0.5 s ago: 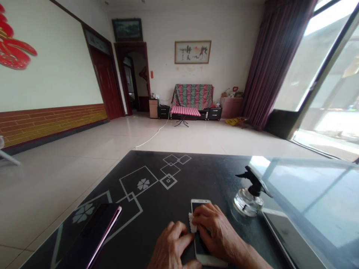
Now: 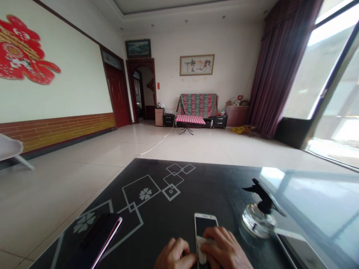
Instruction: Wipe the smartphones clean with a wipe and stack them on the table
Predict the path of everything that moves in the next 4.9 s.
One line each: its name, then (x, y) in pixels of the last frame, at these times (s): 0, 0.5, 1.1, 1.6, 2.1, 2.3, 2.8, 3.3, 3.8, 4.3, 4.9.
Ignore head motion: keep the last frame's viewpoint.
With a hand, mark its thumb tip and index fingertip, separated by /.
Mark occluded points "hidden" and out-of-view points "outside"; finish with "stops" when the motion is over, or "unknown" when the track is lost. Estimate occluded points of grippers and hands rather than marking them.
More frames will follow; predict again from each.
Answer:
small white wipe: (201, 249) (205, 228) outside (204, 234) (204, 238) (203, 244) (198, 220) (204, 216) (197, 215) (196, 216) (196, 227)
right hand: (207, 251)/(203, 255) (213, 236)/(205, 228) outside (213, 240)/(205, 241) (215, 245)/(206, 248) (214, 252)/(204, 253) (206, 225)/(198, 223) (211, 219)/(204, 218) (203, 218)/(196, 219) (204, 219)/(196, 218) (204, 229)/(196, 231)

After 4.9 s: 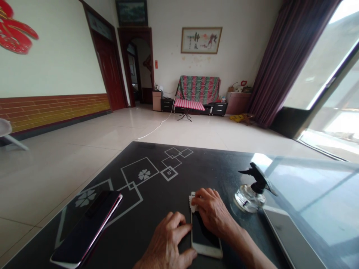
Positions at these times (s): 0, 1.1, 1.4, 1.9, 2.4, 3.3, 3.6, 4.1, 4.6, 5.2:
small white wipe: (192, 203) (192, 199) (192, 198) (192, 200) (190, 216) (193, 214) (193, 217) (192, 220) (193, 215) (192, 225)
left hand: (192, 253)/(196, 231) (193, 252)/(195, 231) (193, 251)/(195, 230) (193, 252)/(194, 231) (193, 252)/(195, 233) (191, 253)/(194, 233) (191, 252)/(194, 234) (194, 252)/(192, 234) (192, 235)/(190, 233) (189, 232)/(188, 233)
right hand: (200, 204)/(192, 206) (199, 202)/(191, 203) (200, 202)/(191, 202) (199, 204)/(191, 205) (196, 216)/(190, 220) (203, 218)/(192, 221) (202, 221)/(192, 224) (201, 224)/(193, 228) (202, 220)/(193, 223) (201, 228)/(193, 230)

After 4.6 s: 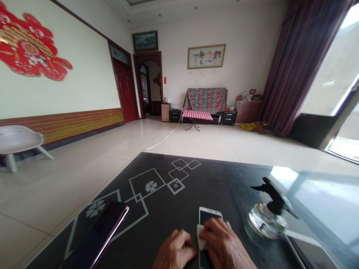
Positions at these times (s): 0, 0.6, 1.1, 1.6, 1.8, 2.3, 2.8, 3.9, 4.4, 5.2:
small white wipe: (201, 236) (200, 248) (201, 245) (201, 241) (203, 236) (202, 234) (204, 217) (208, 258) (212, 235) (213, 239)
left hand: (200, 260)/(199, 258) (197, 257)/(196, 258) outside/(198, 260) outside/(199, 260) outside/(199, 260) outside/(200, 260) stops
right hand: (211, 243)/(201, 245) (211, 253)/(201, 254) (211, 251)/(202, 256) (210, 246)/(201, 250) (210, 239)/(203, 244) (210, 236)/(203, 241) (212, 221)/(202, 217) (218, 266)/(206, 264) (221, 240)/(211, 235) (221, 240)/(212, 241)

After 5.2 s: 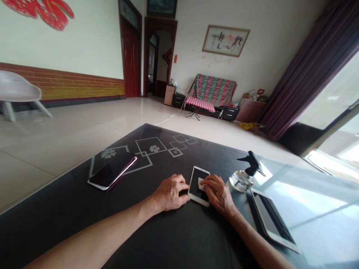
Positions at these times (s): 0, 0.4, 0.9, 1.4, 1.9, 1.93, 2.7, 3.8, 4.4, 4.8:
small white wipe: (201, 184) (201, 184) (201, 184) (202, 189) (202, 195) (202, 195) (203, 192) (203, 172) (204, 172) (203, 175)
left hand: (189, 198)/(191, 191) (191, 199)/(190, 189) (192, 199)/(190, 189) (191, 199)/(191, 188) (192, 199)/(193, 186) stops
right hand: (207, 184)/(200, 185) (207, 184)/(200, 185) (207, 184)/(200, 184) (208, 190)/(199, 190) (208, 195)/(200, 197) (208, 195)/(200, 197) (208, 192)/(201, 193) (209, 173)/(203, 172) (209, 172)/(205, 171) (209, 175)/(204, 175)

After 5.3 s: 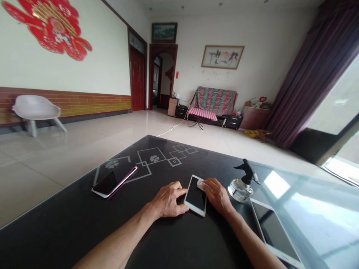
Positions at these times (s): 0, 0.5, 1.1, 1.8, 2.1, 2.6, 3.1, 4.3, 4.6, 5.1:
small white wipe: (201, 184) (199, 189) (195, 197) (196, 179) (193, 191) (192, 195) (192, 177) (188, 201) (187, 202) (196, 201)
left hand: (188, 209)/(191, 193) (188, 209)/(190, 194) (187, 210)/(190, 193) (188, 209)/(189, 194) (188, 208)/(189, 195) (188, 208)/(189, 196) (189, 210)/(188, 196) (179, 203)/(187, 196) (178, 202)/(188, 193) (184, 208)/(189, 192)
right hand: (206, 184)/(201, 184) (205, 191)/(200, 191) (201, 198)/(195, 197) (200, 179)/(196, 178) (198, 192)/(194, 190) (197, 196)/(192, 194) (197, 176)/(193, 176) (194, 202)/(188, 198) (194, 205)/(186, 202) (203, 203)/(197, 201)

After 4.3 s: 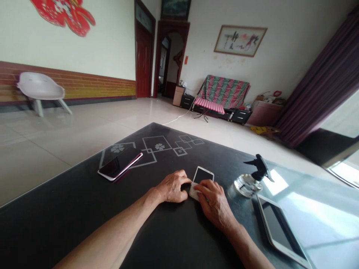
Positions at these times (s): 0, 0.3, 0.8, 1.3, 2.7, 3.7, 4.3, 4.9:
small white wipe: (194, 191) (193, 192) (202, 192) (199, 195) (209, 173) (209, 174) (196, 169) (200, 168)
left hand: (184, 192)/(193, 186) (184, 191)/(194, 183) (189, 197)/(195, 182) stops
right hand: (200, 192)/(193, 188) (200, 195)/(192, 192) (209, 194)/(202, 192) (206, 197)/(200, 195) (215, 173)/(209, 173) (214, 175)/(210, 176) (201, 169)/(197, 171) (204, 169)/(200, 170)

